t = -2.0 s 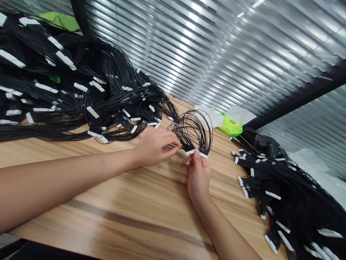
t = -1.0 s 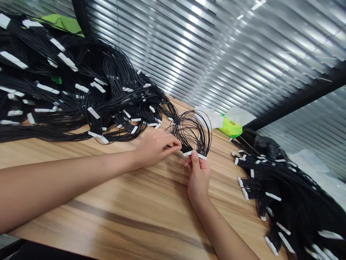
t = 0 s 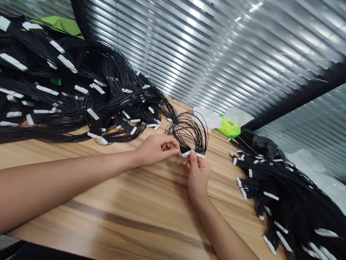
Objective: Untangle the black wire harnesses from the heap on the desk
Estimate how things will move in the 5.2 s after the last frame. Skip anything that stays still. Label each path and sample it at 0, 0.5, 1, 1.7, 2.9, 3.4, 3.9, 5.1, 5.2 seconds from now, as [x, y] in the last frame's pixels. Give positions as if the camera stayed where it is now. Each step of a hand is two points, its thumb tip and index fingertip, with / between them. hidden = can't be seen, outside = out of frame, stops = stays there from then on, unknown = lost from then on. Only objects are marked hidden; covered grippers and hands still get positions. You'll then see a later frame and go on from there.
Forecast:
black wire harness with white connectors: [188, 135] [188, 135] [185, 135] [185, 135] [190, 133] [196, 132] [192, 133] stops
left hand: [179, 151]/[177, 150] [180, 150]/[179, 150] [178, 154]/[176, 155] [178, 195]/[165, 184] [180, 175]/[180, 176] [181, 172]/[182, 173] [182, 170]/[183, 170] [177, 177]/[183, 176] [174, 165]/[185, 165]

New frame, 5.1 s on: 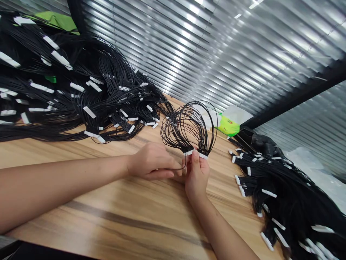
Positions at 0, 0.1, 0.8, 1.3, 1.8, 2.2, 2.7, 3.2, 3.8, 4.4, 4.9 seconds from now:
left hand: [174, 176]/[181, 174] [172, 163]/[183, 164] [169, 147]/[186, 144] [170, 146]/[186, 143] [170, 146]/[182, 149] [175, 173]/[173, 178] [179, 150]/[182, 149] [177, 148]/[184, 147] [178, 148]/[183, 147] [177, 149]/[175, 150] [183, 185]/[171, 177]
right hand: [195, 150]/[188, 158] [195, 149]/[189, 158] [194, 151]/[188, 155] [194, 151]/[189, 158] [194, 151]/[189, 158] [195, 150]/[189, 160] [195, 149]/[189, 155] [193, 149]/[186, 154] [192, 149]/[185, 155] [185, 150]/[180, 154] [194, 148]/[188, 160]

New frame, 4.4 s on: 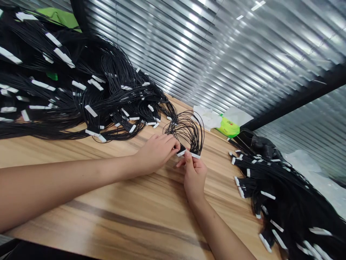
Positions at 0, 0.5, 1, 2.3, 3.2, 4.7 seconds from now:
black wire harness with white connectors: [185, 134] [187, 134] [191, 133] [187, 133] [185, 132] [197, 133]
left hand: [178, 149]/[175, 150] [184, 186]/[172, 177] [178, 152]/[179, 151] [179, 145]/[177, 147] [178, 147]/[179, 148] [178, 148]/[181, 145]
right hand: [186, 150]/[181, 154] [195, 149]/[189, 161] [198, 150]/[193, 157] [192, 150]/[187, 158] [189, 152]/[181, 153] [201, 149]/[196, 158]

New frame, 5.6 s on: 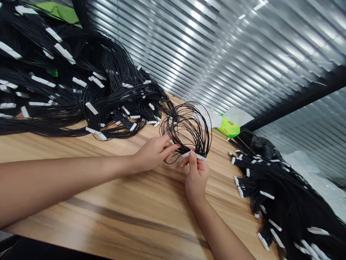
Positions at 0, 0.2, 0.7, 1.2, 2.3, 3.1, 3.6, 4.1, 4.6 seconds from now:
black wire harness with white connectors: [187, 131] [188, 133] [185, 134] [196, 133] [189, 134] [185, 133] [184, 133] stops
left hand: [178, 145]/[176, 149] [178, 148]/[178, 151] [175, 149]/[180, 149] [181, 165]/[182, 166] [179, 148]/[183, 148] [182, 153]/[173, 156] [184, 187]/[179, 184] [184, 166]/[179, 164] [183, 166]/[179, 164]
right hand: [191, 151]/[185, 152] [192, 153]/[186, 155] [191, 153]/[184, 155] [204, 147]/[198, 158] [194, 147]/[188, 156] [192, 148]/[187, 160] [195, 149]/[189, 163] [195, 150]/[187, 161] [192, 151]/[185, 162]

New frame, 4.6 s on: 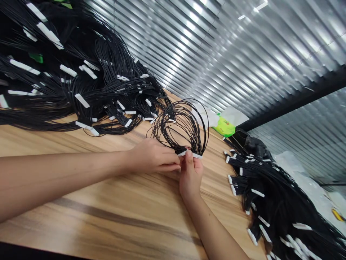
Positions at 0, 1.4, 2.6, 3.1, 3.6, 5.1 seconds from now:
left hand: [178, 165]/[174, 162] [171, 165]/[166, 167] [177, 152]/[181, 149] [177, 149]/[178, 147] [176, 148]/[177, 148] [176, 185]/[174, 186]
right hand: [189, 150]/[181, 160] [189, 149]/[184, 151] [191, 149]/[185, 154] [189, 147]/[183, 156] [187, 148]/[181, 156] [194, 146]/[191, 157]

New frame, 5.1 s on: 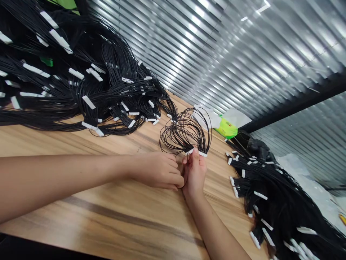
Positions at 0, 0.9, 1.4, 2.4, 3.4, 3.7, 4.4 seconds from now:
left hand: [179, 186]/[176, 186] [173, 178]/[173, 179] [173, 180]/[172, 182] [179, 150]/[183, 147] [180, 145]/[178, 143] [184, 157]/[172, 153] [176, 171]/[177, 177]
right hand: [196, 147]/[193, 158] [193, 149]/[190, 149] [192, 151]/[187, 148] [193, 149]/[188, 148] [186, 148]/[179, 149] [187, 148]/[182, 150] [192, 147]/[188, 150]

